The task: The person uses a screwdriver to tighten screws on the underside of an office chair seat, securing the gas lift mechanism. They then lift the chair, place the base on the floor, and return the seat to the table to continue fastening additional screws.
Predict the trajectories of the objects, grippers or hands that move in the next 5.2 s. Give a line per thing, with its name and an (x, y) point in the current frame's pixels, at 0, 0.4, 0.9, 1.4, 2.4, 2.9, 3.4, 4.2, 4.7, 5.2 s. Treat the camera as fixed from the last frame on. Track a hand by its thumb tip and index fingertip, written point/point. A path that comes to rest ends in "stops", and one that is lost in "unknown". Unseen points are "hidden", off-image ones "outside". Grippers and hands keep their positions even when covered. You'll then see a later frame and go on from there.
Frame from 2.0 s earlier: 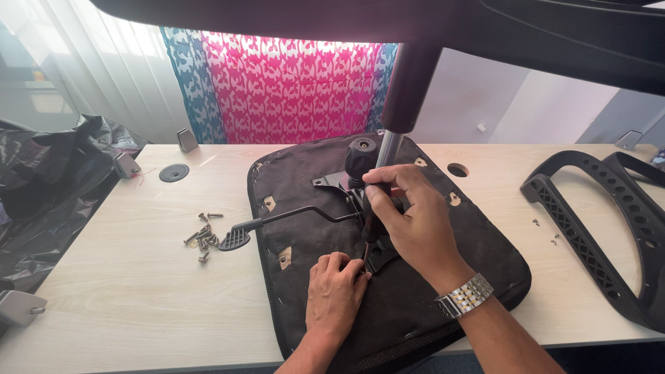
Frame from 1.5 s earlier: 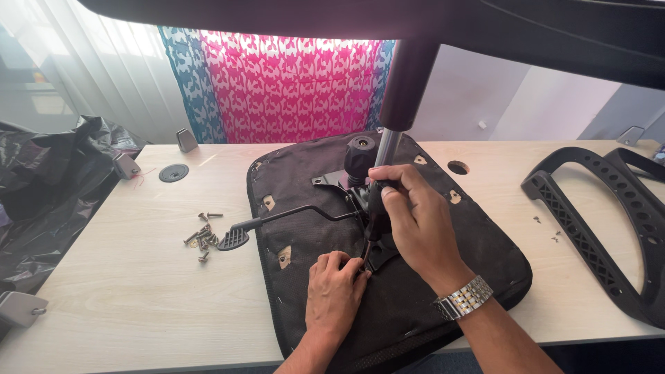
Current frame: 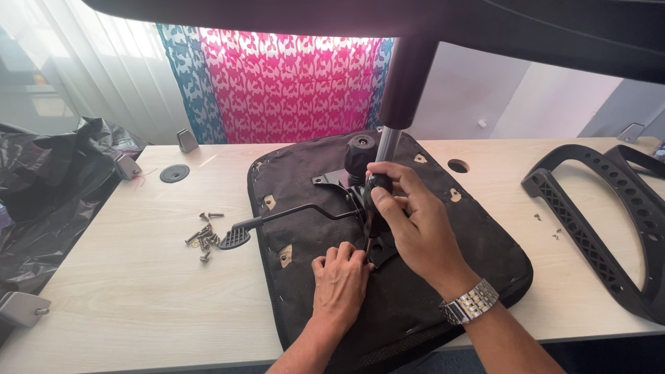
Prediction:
black-handled screwdriver: (374, 216) (401, 215) (429, 259) (419, 267) (440, 256) (462, 212) (410, 220) (517, 151) (518, 198) (498, 230)
metal screw: (369, 266) (365, 264) (243, 265) (235, 261) (219, 255) stops
black star-shaped chair base: (418, 16) (418, 16) (418, 16) (418, 16) (418, 16) (418, 16) (418, 16) (418, 21) (428, 18) (428, 25)
left hand: (370, 262)/(360, 260) (367, 266)/(362, 266) (244, 268)/(243, 263) (224, 267)/(223, 260) (366, 288)/(348, 256) (375, 283)/(360, 261) (374, 281)/(361, 259) (373, 282)/(361, 263) (376, 281)/(363, 261) (426, 269)/(421, 242)
right hand: (378, 193)/(371, 169) (431, 177)/(435, 156) (482, 244)/(471, 245) (466, 247)/(462, 255) (504, 233)/(489, 237) (547, 182)/(528, 190) (407, 267)/(395, 234) (459, 190)/(468, 177) (505, 237)/(490, 220) (505, 222)/(513, 220)

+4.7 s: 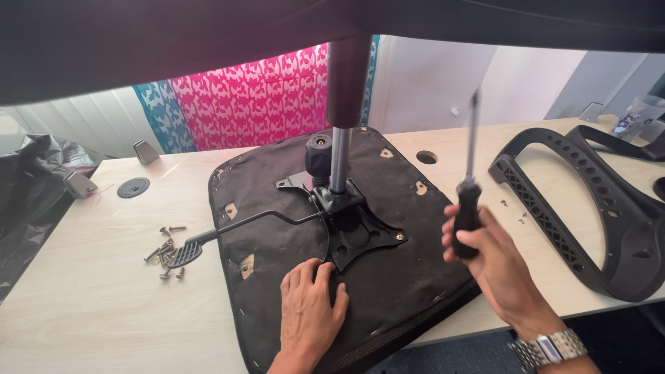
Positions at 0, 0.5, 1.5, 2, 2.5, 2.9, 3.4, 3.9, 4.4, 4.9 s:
black-handled screwdriver: (469, 190) (454, 224) (421, 189) (422, 189) (421, 186) (417, 188) stops
left hand: (341, 285)/(328, 266) (391, 268)/(386, 241) (400, 272)/(394, 238) stops
right hand: (459, 231)/(445, 214) (459, 215)/(468, 211) (414, 167)/(435, 159) (413, 166)/(430, 148) (417, 160)/(433, 147) (415, 161)/(430, 149) (414, 166)/(432, 151) (411, 165)/(427, 146) (414, 169)/(433, 150) (414, 167)/(433, 153)

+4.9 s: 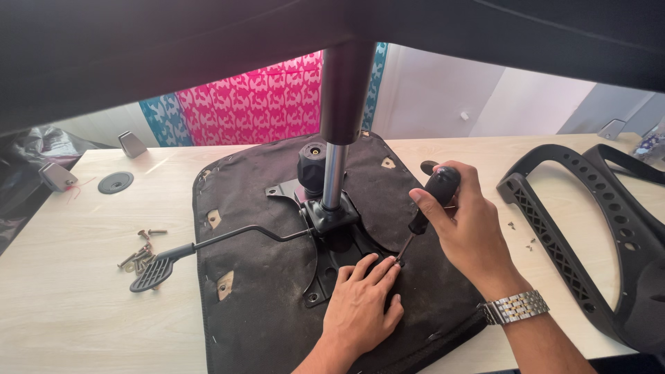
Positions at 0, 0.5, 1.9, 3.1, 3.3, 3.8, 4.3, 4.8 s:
left hand: (396, 299)/(392, 266) (396, 298)/(392, 264) (396, 297)/(392, 263) (398, 297)/(396, 263) (397, 296)/(395, 262) (399, 297)/(395, 260) (399, 301)/(396, 263) (403, 306)/(385, 251)
right hand: (417, 192)/(441, 175) (410, 197)/(427, 160) (436, 178)/(424, 167) (438, 184)/(427, 170) (424, 184)/(429, 175) (429, 184)/(438, 172) (444, 183)/(438, 167) (445, 182)/(435, 170)

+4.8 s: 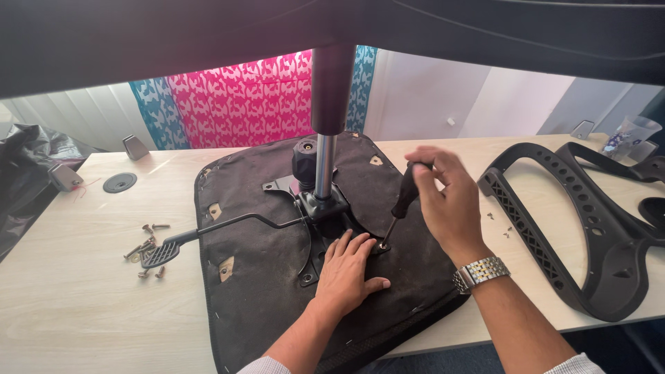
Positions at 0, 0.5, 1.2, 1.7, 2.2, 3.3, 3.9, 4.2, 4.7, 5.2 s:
left hand: (388, 285)/(370, 237) (384, 297)/(369, 239) (385, 296)/(368, 239) (387, 287)/(375, 244) (388, 283)/(375, 243) (387, 283)/(379, 245) (378, 275)/(377, 249) (375, 268)/(375, 245) (375, 268)/(378, 246) (375, 268)/(381, 248)
right hand: (417, 165)/(409, 156) (406, 166)/(410, 156) (399, 169)/(397, 154) (396, 171)/(399, 162) (393, 170)/(400, 160) (392, 170)/(396, 155) (424, 163)/(413, 148) (419, 162)/(412, 153) (408, 162)/(410, 145) (416, 163)/(403, 151)

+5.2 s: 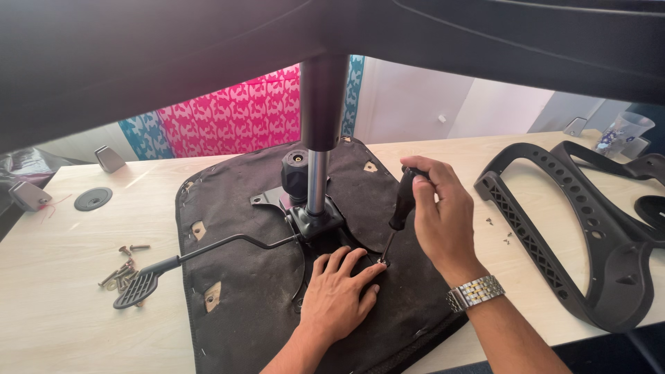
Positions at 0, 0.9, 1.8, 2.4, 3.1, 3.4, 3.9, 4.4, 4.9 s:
left hand: (376, 288)/(381, 265) (376, 288)/(382, 265) (380, 295)/(377, 266) (383, 300)/(378, 264) stops
right hand: (418, 178)/(404, 164) (411, 171)/(402, 165) (413, 173)/(422, 164) (417, 167)/(416, 160) (401, 177)/(413, 160) (424, 173)/(413, 160) (406, 172)/(410, 169) (395, 177)/(409, 174) (397, 177)/(401, 167)

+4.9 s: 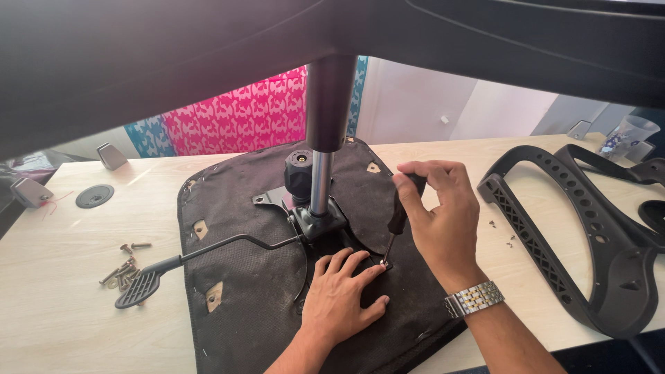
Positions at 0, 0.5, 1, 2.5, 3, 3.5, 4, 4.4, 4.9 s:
left hand: (385, 301)/(380, 267) (384, 302)/(380, 267) (384, 301)/(379, 268) (382, 299)/(372, 261) (379, 293)/(374, 262) (377, 289)/(374, 261) (379, 288)/(375, 259) (383, 271)/(383, 258) (387, 268)/(383, 261)
right hand: (400, 179)/(404, 169) (413, 177)/(410, 165) (418, 175)/(412, 163) (408, 173)/(410, 164) (415, 170)/(410, 159) (427, 177)/(414, 165) (406, 173)/(400, 168) (402, 180)/(397, 175) (403, 189)/(407, 163)

